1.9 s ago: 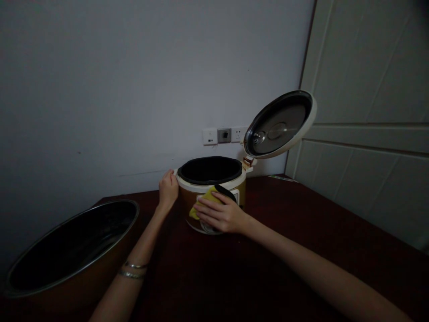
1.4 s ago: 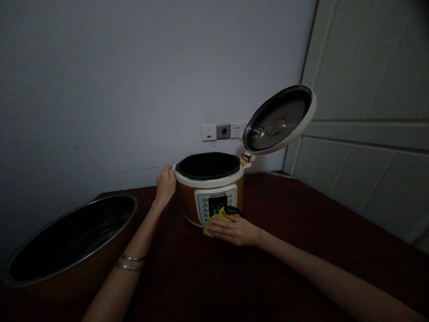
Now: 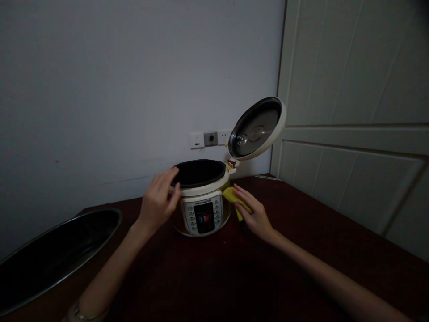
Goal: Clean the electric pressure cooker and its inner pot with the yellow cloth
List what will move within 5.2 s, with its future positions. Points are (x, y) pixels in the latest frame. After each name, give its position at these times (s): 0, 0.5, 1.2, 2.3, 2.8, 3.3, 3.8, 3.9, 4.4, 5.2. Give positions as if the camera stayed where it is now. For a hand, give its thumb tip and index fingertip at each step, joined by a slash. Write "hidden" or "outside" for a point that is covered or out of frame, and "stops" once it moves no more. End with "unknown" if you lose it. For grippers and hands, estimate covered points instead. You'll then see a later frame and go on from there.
yellow cloth with dark backing: (235, 199) (227, 202) (223, 213) (227, 221) (226, 221) (227, 218) (226, 217) (227, 220) (227, 222) (226, 208)
left hand: (178, 189)/(179, 171) (188, 226)/(197, 211) (185, 229)/(196, 214) (185, 229)/(196, 214) (187, 230)/(198, 215) stops
right hand: (237, 205)/(232, 190) (227, 200)/(223, 192) (225, 215)/(218, 210) (227, 215)/(220, 212) (226, 209)/(224, 208) (226, 204)/(225, 202) (226, 202)/(226, 202) (226, 205)/(226, 205) (226, 207)/(227, 206) (224, 196)/(224, 196)

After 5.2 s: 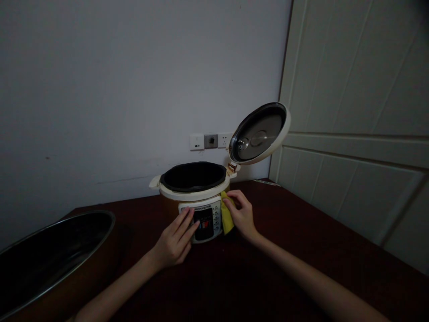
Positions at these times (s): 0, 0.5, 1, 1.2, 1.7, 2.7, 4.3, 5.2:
yellow cloth with dark backing: (227, 214) (220, 199) (186, 210) (198, 212) (191, 209) (203, 229) (246, 205) (249, 187)
left hand: (187, 238)/(200, 223) (166, 208)/(178, 197) (154, 178)/(158, 181) (158, 178)/(161, 184) (156, 180)/(159, 178) (155, 179)/(159, 178) (156, 178)/(159, 178) (213, 185)/(221, 183)
right hand: (225, 202)/(225, 201) (223, 208)/(215, 203) (162, 228)/(162, 226) (191, 230)/(182, 228) (173, 225)/(168, 221) (191, 252)/(183, 246) (250, 197)/(247, 197) (247, 186)/(248, 180)

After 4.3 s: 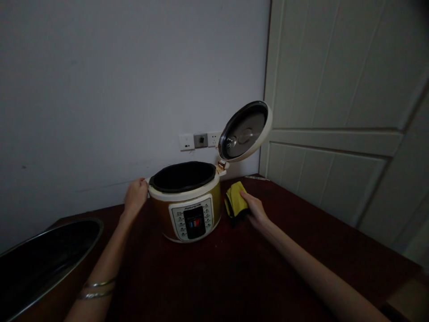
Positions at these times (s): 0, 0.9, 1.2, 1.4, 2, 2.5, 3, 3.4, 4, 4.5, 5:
yellow cloth with dark backing: (236, 200) (238, 183) (236, 178) (229, 177) (228, 176) (228, 176) (232, 180) (231, 179) (233, 179) (233, 184) (234, 184)
left hand: (145, 181)/(149, 180) (200, 184)/(208, 182) (217, 213)/(223, 207) stops
right hand: (239, 193)/(237, 193) (235, 182)/(236, 177) (235, 174)/(235, 171) (229, 175)/(227, 168) (231, 181)/(224, 171) (231, 181)/(222, 173) (236, 181)/(229, 172) (231, 170)/(232, 169) (229, 167)/(231, 173) (227, 169)/(229, 176) (228, 171)/(230, 178)

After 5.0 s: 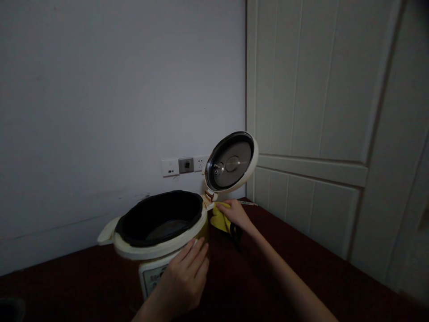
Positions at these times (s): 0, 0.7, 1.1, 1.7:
yellow cloth with dark backing: (224, 220) (213, 233) stops
left hand: (204, 270)/(209, 261) (199, 270)/(207, 262) (195, 267)/(204, 261) (197, 278)/(209, 267)
right hand: (217, 204)/(219, 212) (209, 224)/(206, 230) (212, 223)/(203, 226) (207, 241)/(207, 220)

